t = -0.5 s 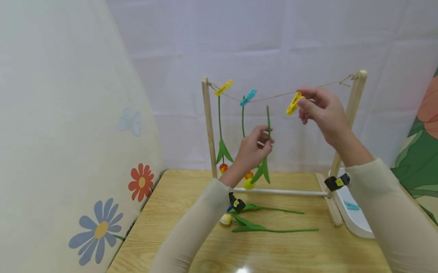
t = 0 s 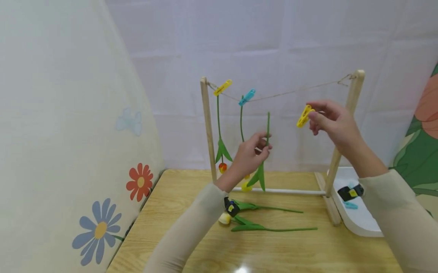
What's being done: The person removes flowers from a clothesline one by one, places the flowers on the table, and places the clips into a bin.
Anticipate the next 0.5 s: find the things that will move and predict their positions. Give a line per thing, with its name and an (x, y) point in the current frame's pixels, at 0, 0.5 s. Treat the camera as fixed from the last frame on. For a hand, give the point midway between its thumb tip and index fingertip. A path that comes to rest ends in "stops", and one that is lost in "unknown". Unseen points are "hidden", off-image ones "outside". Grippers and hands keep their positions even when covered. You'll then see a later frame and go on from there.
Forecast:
yellow tulip: (262, 165) (258, 176)
yellow clothespin: (305, 116) (322, 131)
left hand: (255, 142) (255, 151)
right hand: (291, 111) (309, 127)

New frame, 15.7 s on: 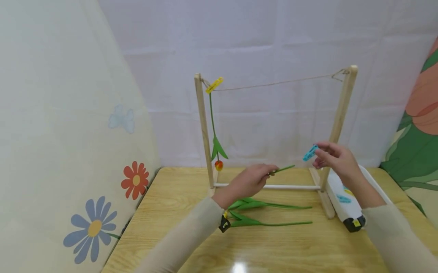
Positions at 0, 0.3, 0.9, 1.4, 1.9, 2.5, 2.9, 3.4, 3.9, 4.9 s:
orange-red tulip: (255, 180) (257, 185) (258, 192) (258, 196) (256, 198) (256, 198) (258, 201) (263, 208) stops
blue clothespin: (311, 153) (318, 159) (335, 167) (347, 175) (358, 180) (367, 195) (364, 194) (346, 205) stops
left hand: (259, 172) (263, 177) (270, 187) (273, 195) (275, 199) (275, 198) (276, 198) (274, 195) (264, 191) (251, 180)
right hand: (299, 149) (306, 154) (322, 162) (333, 169) (339, 173) (345, 183) (349, 185) (348, 183) (342, 179) (322, 164)

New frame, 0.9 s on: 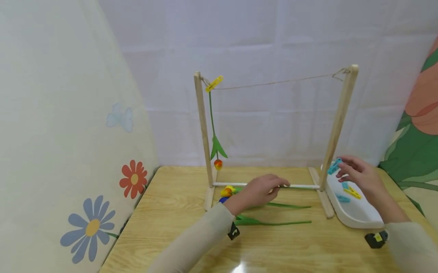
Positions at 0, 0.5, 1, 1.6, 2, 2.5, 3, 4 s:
orange-red tulip: (257, 191) (258, 195) (256, 197) (255, 198) (258, 201) (262, 208) stops
blue clothespin: (335, 166) (347, 175) (358, 179) (366, 194) (363, 194) (345, 204) stops
left hand: (269, 186) (272, 195) (274, 198) (274, 197) (275, 197) (273, 194) (263, 191) (250, 179)
right hand: (322, 161) (332, 168) (338, 173) (344, 183) (348, 184) (348, 182) (341, 179) (322, 163)

